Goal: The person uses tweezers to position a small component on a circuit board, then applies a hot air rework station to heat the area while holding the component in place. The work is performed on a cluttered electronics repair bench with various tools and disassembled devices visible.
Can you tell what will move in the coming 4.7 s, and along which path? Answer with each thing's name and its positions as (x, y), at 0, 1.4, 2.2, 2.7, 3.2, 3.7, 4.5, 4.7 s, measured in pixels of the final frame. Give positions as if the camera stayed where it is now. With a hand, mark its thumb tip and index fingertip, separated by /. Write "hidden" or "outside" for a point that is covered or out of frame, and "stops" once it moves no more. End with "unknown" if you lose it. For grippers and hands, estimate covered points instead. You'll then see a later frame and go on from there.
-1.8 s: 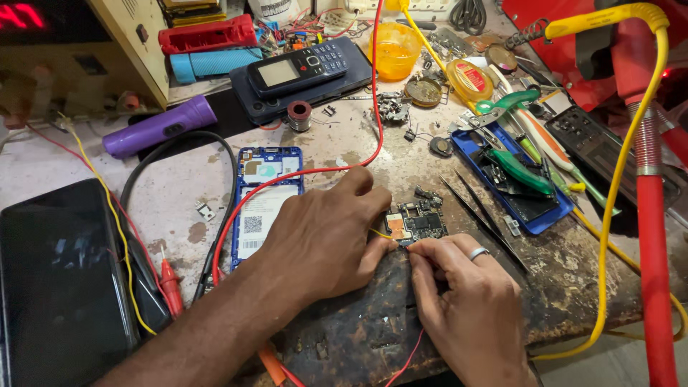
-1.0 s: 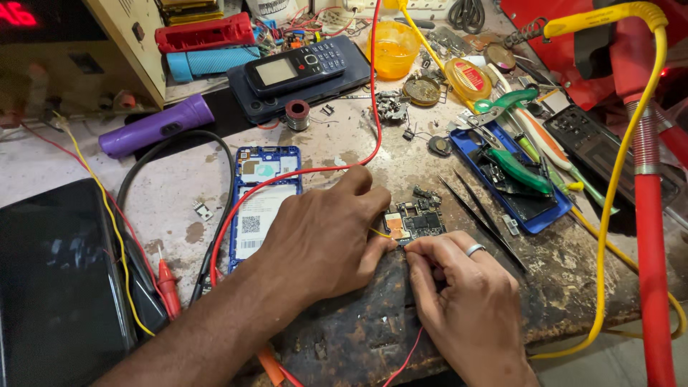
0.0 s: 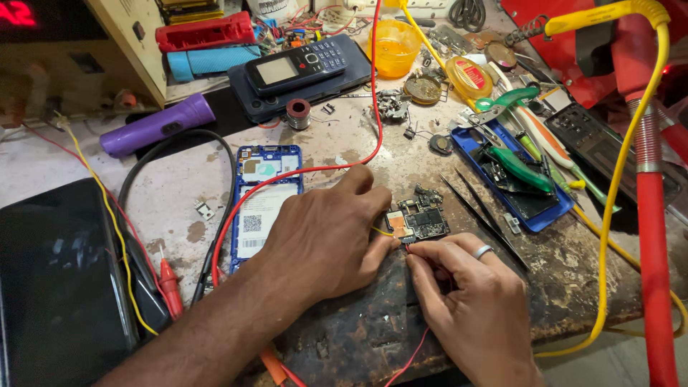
black tweezers: (487, 221) (487, 221) (487, 221) (487, 221) (487, 221) (537, 221) (554, 200) (553, 196)
thin red wire: (418, 347) (440, 293) stops
thin yellow wire: (383, 232) (389, 208) (317, 233) (271, 248) hidden hidden (266, 250) (267, 253)
left hand: (388, 247)/(376, 206) (377, 218)/(375, 213) (381, 230)/(381, 228) (377, 232)/(381, 230) (378, 231)/(380, 227) (375, 234)/(376, 227) (376, 237)/(374, 234) (371, 244)/(375, 234)
right hand: (414, 258)/(416, 248) (472, 263)/(472, 245) (477, 266)/(480, 248) (502, 258)/(506, 242) (511, 241)/(528, 216) (548, 219)/(582, 207) (507, 210)/(504, 196) (510, 205)/(503, 196)

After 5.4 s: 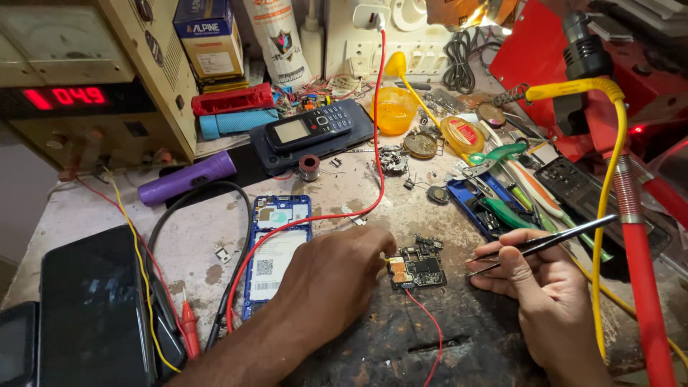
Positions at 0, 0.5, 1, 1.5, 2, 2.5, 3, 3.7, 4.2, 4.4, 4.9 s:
black tweezers: (543, 243) (541, 241) (535, 245) (518, 245) (515, 245) (516, 242) (513, 245) stops
left hand: (377, 260)/(384, 252) (376, 264)/(393, 248) (376, 260)/(394, 240) (376, 260)/(395, 237) (377, 260)/(396, 229) (373, 259)/(396, 226) (374, 258)/(395, 231) stops
right hand: (509, 250)/(501, 241) (506, 251)/(500, 240) (493, 259)/(489, 244) (480, 259)/(477, 248) (476, 260)/(472, 251) stops

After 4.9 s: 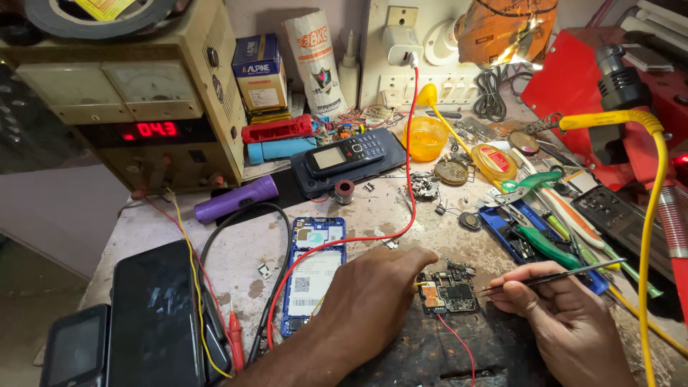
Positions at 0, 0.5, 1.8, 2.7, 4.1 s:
black tweezers: (549, 277) (549, 276) (549, 277) (551, 277) (512, 278)
left hand: (411, 285)/(431, 257) (409, 285)/(430, 258) (411, 287)/(431, 258) (409, 286)/(431, 259) (382, 282)/(395, 265)
right hand: (514, 289)/(507, 281) (513, 288)/(508, 280) (515, 288)/(508, 282) (515, 289)/(510, 283) (507, 294)/(523, 266)

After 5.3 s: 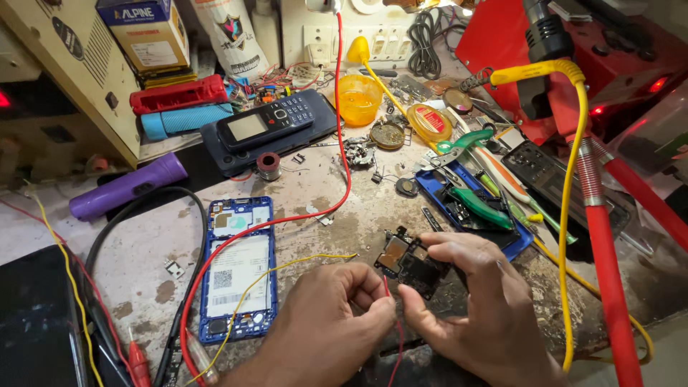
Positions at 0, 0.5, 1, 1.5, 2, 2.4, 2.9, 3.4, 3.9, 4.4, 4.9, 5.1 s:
small phone circuit board: (411, 266) (416, 297) (414, 289) stops
black tweezers: (434, 224) (434, 224) (434, 224) (434, 224) (434, 224) (397, 228) (340, 236) (325, 207) (308, 177) (336, 230) (333, 241) (367, 247)
red and black hot air gun: (562, 97) (562, 97) (562, 97) (575, 98) outside outside (617, 134) (614, 229) (513, 131) (490, 172) (508, 156) (515, 148)
thin red wire: (400, 335) (298, 335) outside stops
left hand: (389, 305)/(378, 310) (270, 245)/(280, 206) (372, 296)/(384, 272) (379, 275)/(390, 257) (436, 240)/(455, 239) (437, 227)/(443, 218) (344, 222)/(349, 219) (427, 353)/(394, 259) (344, 210)/(349, 192) (359, 233)/(380, 230) (356, 245)/(355, 250) (388, 264)/(390, 248)
right hand: (406, 288)/(443, 245) (399, 308)/(427, 266) (667, 169)/(644, 157) (637, 123)/(567, 107) outside outside outside/(629, 252) (682, 206)/(590, 204) (572, 124)/(502, 147) (515, 158)/(466, 176) (547, 136)/(488, 149) (576, 129)/(505, 140)

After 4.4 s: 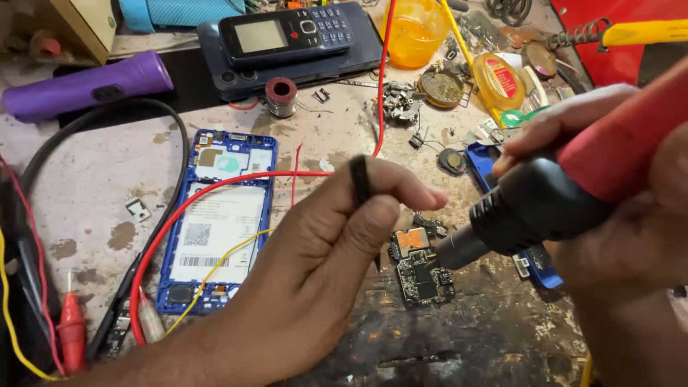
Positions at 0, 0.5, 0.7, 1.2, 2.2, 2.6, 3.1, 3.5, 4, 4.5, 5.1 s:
small phone circuit board: (421, 268) (421, 268) (421, 268) (459, 291) (448, 270) stops
black tweezers: (364, 204) (353, 215) (396, 230) (468, 257) (366, 187) (365, 197) (370, 199) (374, 200) (372, 199) (377, 207) (378, 207)
red and black hot air gun: (613, 161) (656, 146) outside outside (607, 189) (577, 197) (588, 196) (578, 195) (585, 198) hidden hidden
left hand: (395, 214)/(423, 214) (382, 225)/(378, 231) (418, 258)/(424, 235) (450, 344)/(429, 246) (377, 190)/(390, 179) (391, 227)/(388, 183) (383, 234)/(388, 193) (386, 235)/(395, 208) (388, 232)/(395, 207) (394, 239)/(400, 217) (395, 236)/(399, 217)
right hand: (687, 148)/(549, 159) outside/(599, 126) outside/(638, 117) outside outside/(584, 153) (657, 174)/(573, 153) (644, 177)/(572, 157) (630, 180)/(571, 161) (634, 171)/(577, 156) unknown

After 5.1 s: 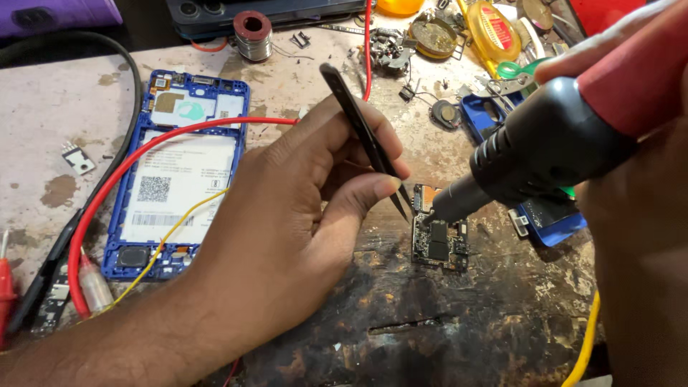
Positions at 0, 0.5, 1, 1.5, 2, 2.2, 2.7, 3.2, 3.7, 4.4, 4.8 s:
black tweezers: (368, 140) (365, 137) (366, 139) (372, 142) (373, 142) (370, 141) (371, 143) (367, 141) (366, 152) (369, 160) (372, 157)
red and black hot air gun: hidden hidden hidden hidden hidden hidden (649, 83) (661, 76) (636, 76) (630, 73) (628, 73)
left hand: (385, 179)/(390, 157) (386, 180)/(391, 158) (387, 182)/(394, 157) (392, 187)/(399, 160) (390, 186)/(398, 159) (390, 182)/(397, 157) (388, 181)/(393, 154) (387, 182)/(394, 157) (384, 188)/(391, 164) (385, 198)/(394, 170) (388, 192)/(395, 172)

